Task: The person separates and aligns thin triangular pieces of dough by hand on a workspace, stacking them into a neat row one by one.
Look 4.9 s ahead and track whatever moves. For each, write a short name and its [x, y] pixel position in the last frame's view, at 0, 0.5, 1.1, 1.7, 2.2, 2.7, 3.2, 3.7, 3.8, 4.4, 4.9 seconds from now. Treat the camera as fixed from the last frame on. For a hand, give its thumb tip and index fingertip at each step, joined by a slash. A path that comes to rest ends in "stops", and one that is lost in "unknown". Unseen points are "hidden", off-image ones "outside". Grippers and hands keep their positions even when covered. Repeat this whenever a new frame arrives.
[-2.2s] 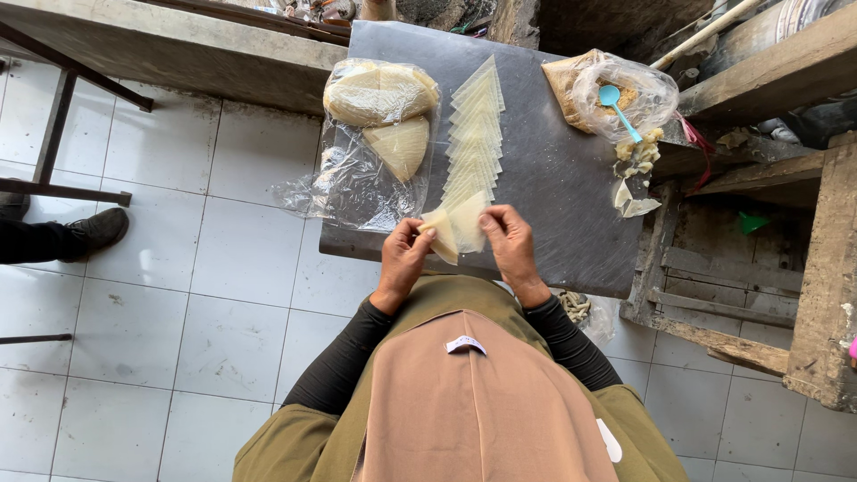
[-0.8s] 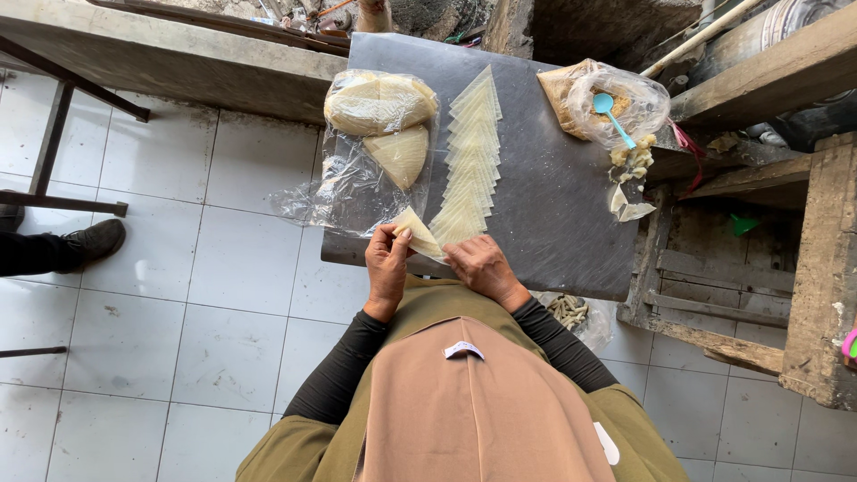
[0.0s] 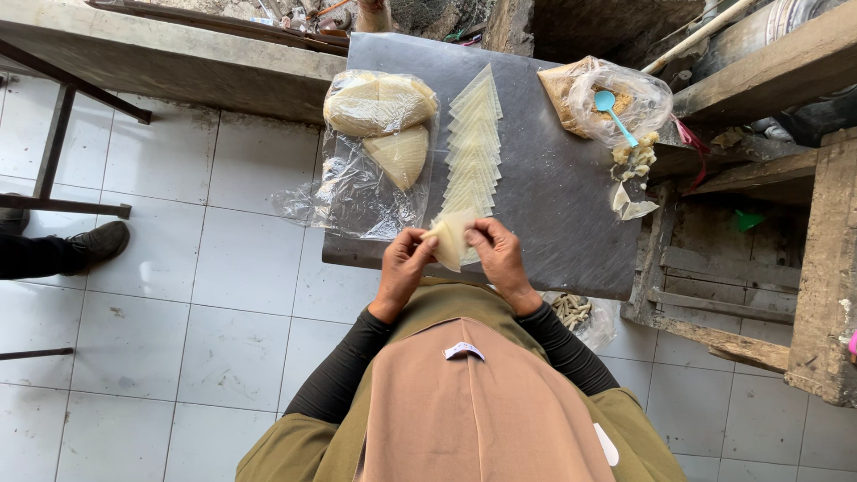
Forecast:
small stack of triangular dough sheets: [446, 245] [415, 233] [417, 238] [417, 239] [441, 244] [456, 237] [453, 231] [446, 248] [449, 254] [367, 216] [382, 174]
thin triangular dough sheet: [458, 230] [447, 249] [446, 252] [443, 257] [434, 266] stops
left hand: [431, 240]/[433, 237] [399, 229]/[402, 228] [401, 230]/[404, 229] [403, 231]/[405, 230] [428, 238]/[429, 236] [457, 243]/[458, 239] [456, 241]/[455, 239] [418, 251]/[417, 236] [373, 250]/[370, 226] [351, 214]/[345, 206] [350, 230]/[344, 223]
right hand: [470, 232]/[467, 226] [461, 259]/[456, 251] [452, 268]/[450, 260] [451, 273]/[449, 263] [453, 264]/[459, 236] [466, 248]/[467, 236] [465, 250]/[467, 237] [456, 240]/[456, 216] [453, 244]/[452, 217] [370, 207]/[363, 195] [381, 187]/[406, 149]

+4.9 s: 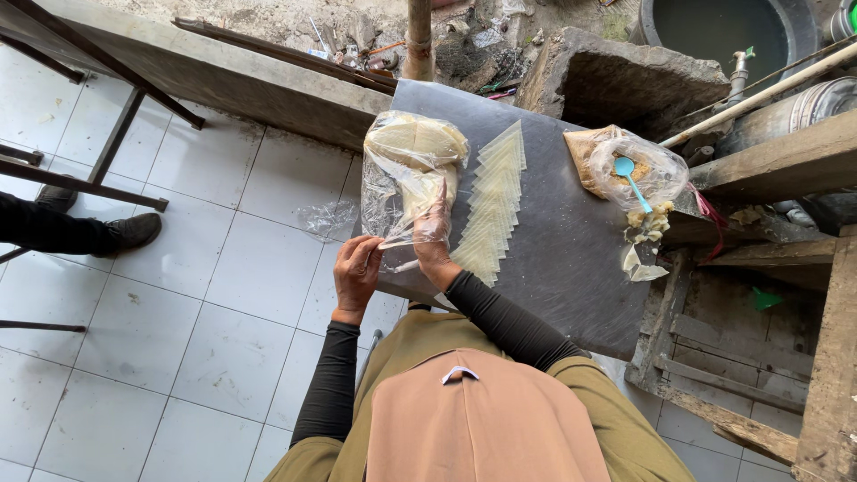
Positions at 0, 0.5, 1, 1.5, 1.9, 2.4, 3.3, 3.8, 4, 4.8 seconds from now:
left hand: [383, 246]/[380, 239] [381, 264]/[371, 260] [413, 224]/[404, 221] [393, 232]/[387, 219] [438, 266]/[437, 256] [460, 265]/[457, 254] stops
right hand: [416, 210]/[445, 179] [425, 277]/[411, 268] [485, 277]/[475, 272] [618, 219]/[614, 213] [664, 253]/[669, 233] [652, 232]/[638, 212] [636, 240]/[628, 221] [639, 239]/[629, 221] [630, 238]/[620, 223] [637, 245]/[636, 226]

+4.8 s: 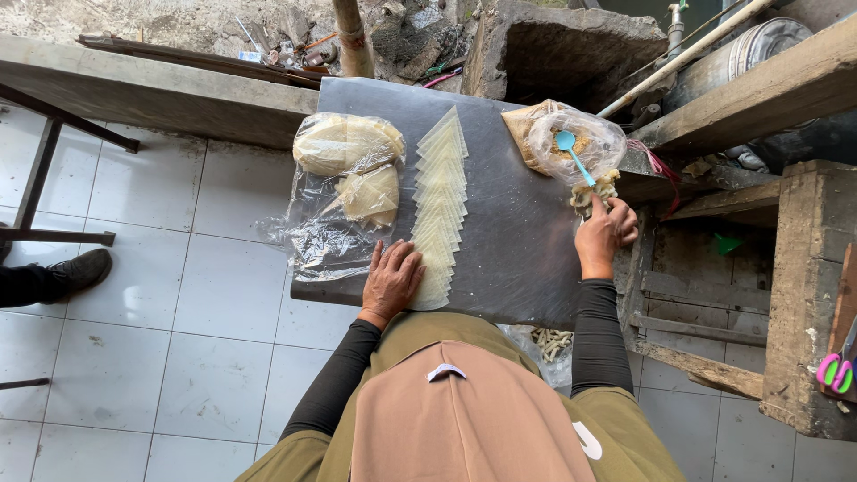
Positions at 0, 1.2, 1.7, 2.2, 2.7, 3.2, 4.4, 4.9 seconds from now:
right hand: [594, 219]/[591, 199] [589, 219]/[580, 202] [596, 212]/[586, 200] [594, 216]/[584, 211] [597, 205]/[595, 188] [448, 283]/[430, 267] [456, 277]/[428, 252] [455, 271]/[421, 262]

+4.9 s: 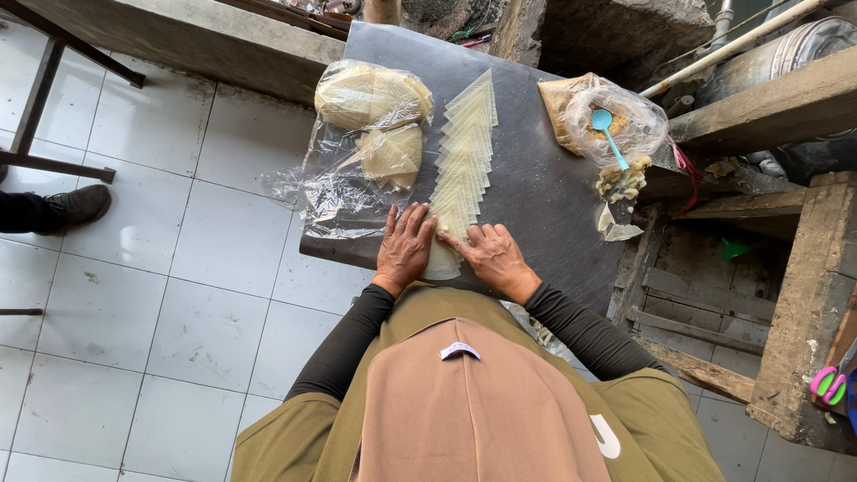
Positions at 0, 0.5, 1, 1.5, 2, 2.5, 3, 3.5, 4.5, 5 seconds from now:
left hand: [427, 235]/[432, 218] [429, 232]/[435, 222] [437, 212]/[444, 187] stops
right hand: [472, 246]/[439, 233] [479, 232]/[444, 218] [480, 229]/[443, 217] [482, 211]/[453, 192] [463, 230]/[453, 203] [483, 235]/[461, 202] [485, 217]/[450, 200] [488, 194]/[454, 177] [495, 195]/[464, 166] [490, 216]/[455, 211]

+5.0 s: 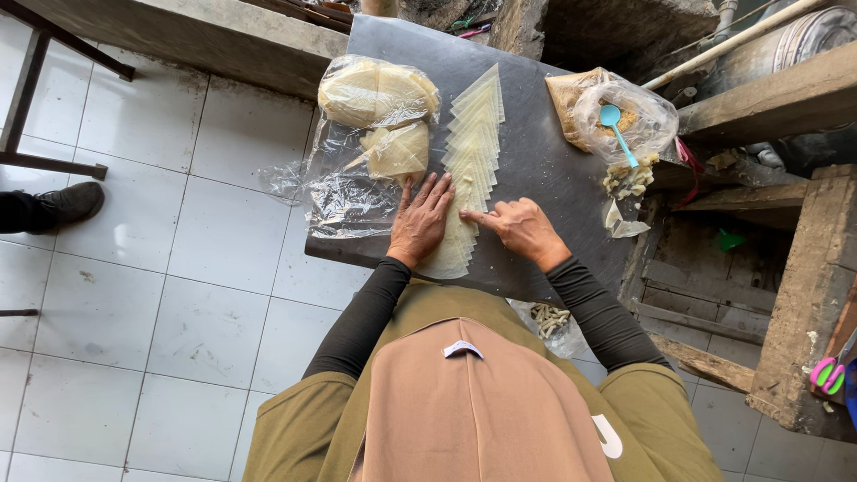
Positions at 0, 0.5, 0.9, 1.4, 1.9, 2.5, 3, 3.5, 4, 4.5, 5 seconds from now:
left hand: [440, 209]/[451, 185] [439, 207]/[451, 185] [440, 205]/[450, 185] [446, 175]/[455, 158] stops
right hand: [496, 216]/[461, 210] [495, 191]/[461, 181] [497, 181]/[465, 168] [497, 179]/[462, 166] [478, 172]/[477, 147] [466, 186]/[478, 149] [466, 188]/[465, 156] [468, 167]/[478, 134] [576, 211]/[587, 190] [582, 199]/[598, 186] [583, 203]/[593, 193]

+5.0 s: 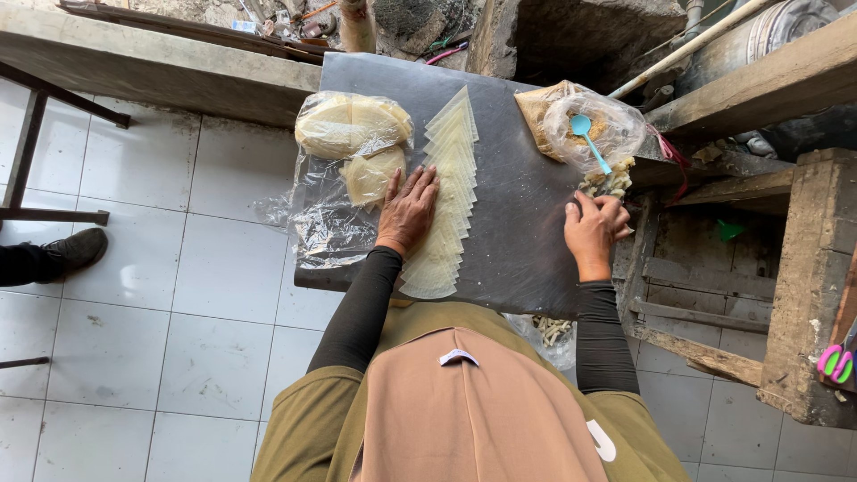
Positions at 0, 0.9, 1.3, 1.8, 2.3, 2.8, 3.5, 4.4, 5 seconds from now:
left hand: [431, 196]/[435, 179] [431, 196]/[434, 180] [431, 195]/[435, 179] [430, 195]/[434, 184] [430, 195]/[434, 183] [430, 193]/[434, 182] [431, 169]/[436, 144] stops
right hand: [567, 210]/[576, 199] [569, 197]/[586, 184] [503, 205]/[500, 187] [472, 192]/[455, 169] [476, 184]/[447, 176] [474, 164]/[452, 154] [475, 165]/[453, 156] [477, 150]/[453, 135] [475, 182]/[448, 180]

